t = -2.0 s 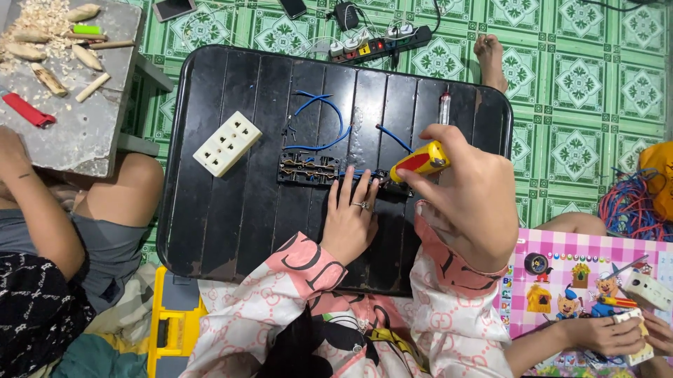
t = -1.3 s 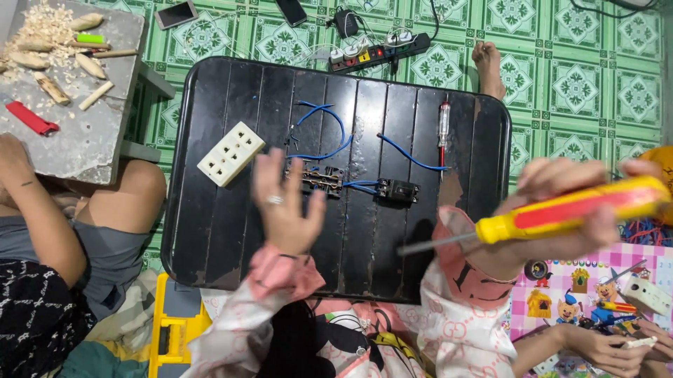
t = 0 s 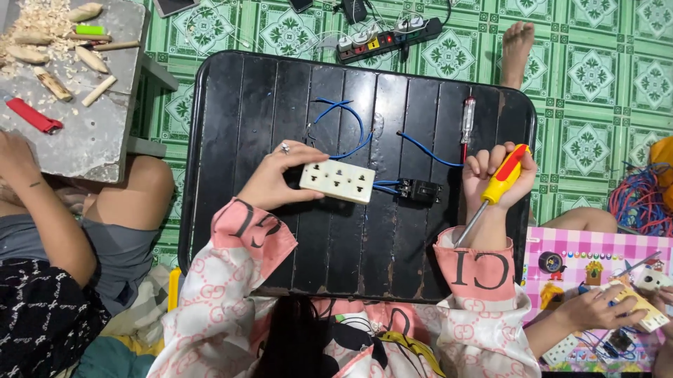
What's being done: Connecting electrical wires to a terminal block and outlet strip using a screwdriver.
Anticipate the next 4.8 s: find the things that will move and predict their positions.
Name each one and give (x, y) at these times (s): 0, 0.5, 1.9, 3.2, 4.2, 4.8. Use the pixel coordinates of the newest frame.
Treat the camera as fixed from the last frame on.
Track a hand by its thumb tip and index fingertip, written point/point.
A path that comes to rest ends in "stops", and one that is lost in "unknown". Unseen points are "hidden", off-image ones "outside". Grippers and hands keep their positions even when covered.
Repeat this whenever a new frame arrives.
yellow and red screwdriver: (497, 187) (501, 185) (499, 186) (506, 186) (467, 207) (424, 181)
white three-socket outlet cover: (336, 181) (337, 176) (347, 184) (360, 193) stops
left hand: (322, 199)/(326, 159) (323, 194)/(327, 157) (328, 203)/(335, 169) (322, 151)/(322, 147) (352, 207)/(352, 197) (349, 207)/(355, 192)
right hand: (531, 152)/(513, 148) (533, 151)/(515, 146) (529, 151)/(512, 147) (535, 153)/(520, 150) (526, 202)/(521, 186) (439, 171)/(459, 153)

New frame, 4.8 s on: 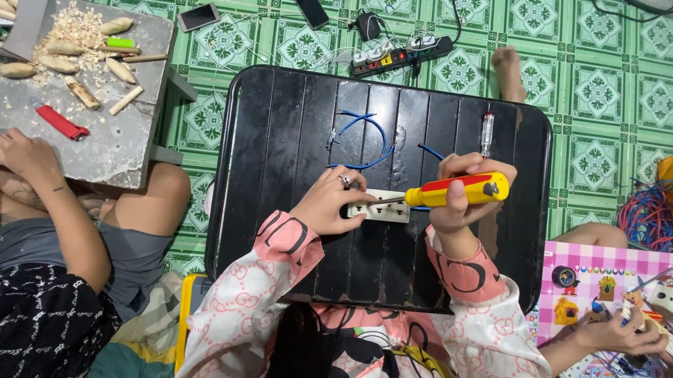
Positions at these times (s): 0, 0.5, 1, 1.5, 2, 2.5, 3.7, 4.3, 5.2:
yellow and red screwdriver: (442, 193) (420, 195) (427, 196) (421, 201) (417, 199) (415, 192) (402, 204) (407, 203) (405, 196)
left hand: (364, 218)/(370, 203) (362, 218)/(368, 205) (367, 217)/(368, 203) (368, 215)/(370, 202) (370, 214)/(370, 201) (371, 208)/(369, 203) stops
right hand: (457, 183)/(476, 166) (408, 185)/(436, 170) (420, 188)/(448, 171) (402, 196)/(433, 177) (391, 187)/(423, 177) (383, 193)/(417, 169) (397, 216)/(404, 182) (407, 218)/(413, 175) (401, 211)/(415, 177)

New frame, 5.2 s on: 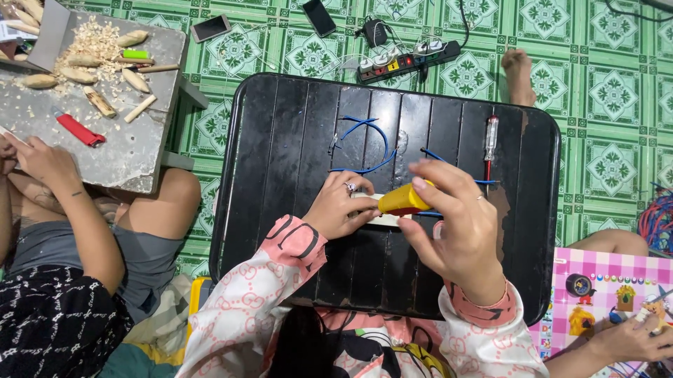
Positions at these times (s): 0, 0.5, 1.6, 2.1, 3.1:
yellow and red screwdriver: (401, 200) (402, 207) (401, 213) (396, 211) (397, 204)
right hand: (398, 215)/(410, 180) (410, 218)/(409, 188) (400, 221)/(406, 204) (395, 221)/(408, 198) (395, 214)/(399, 181)

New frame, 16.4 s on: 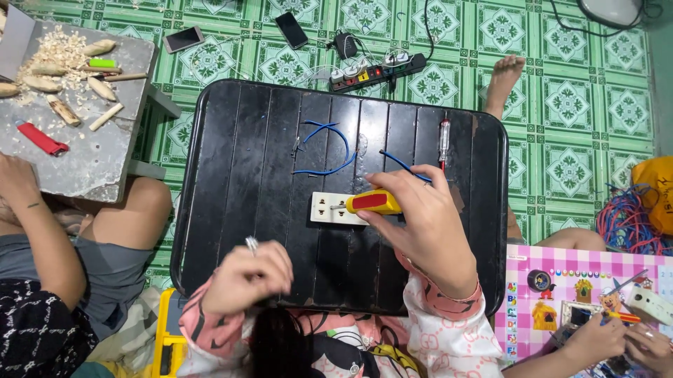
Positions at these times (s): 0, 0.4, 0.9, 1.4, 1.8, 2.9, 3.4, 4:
yellow and red screwdriver: (370, 203) (368, 202) (368, 202) (369, 196) (367, 194) (387, 191) (384, 189) (379, 187)
left hand: (285, 287)/(280, 295) (137, 264)/(145, 260) (193, 343)/(177, 302) unknown
right hand: (363, 214)/(371, 179) (363, 213)/(368, 179) (360, 214)/(368, 179) (365, 209)/(374, 171) (357, 209)/(375, 158) (368, 203)/(370, 161) (368, 199)/(377, 155) (374, 206)/(372, 160)

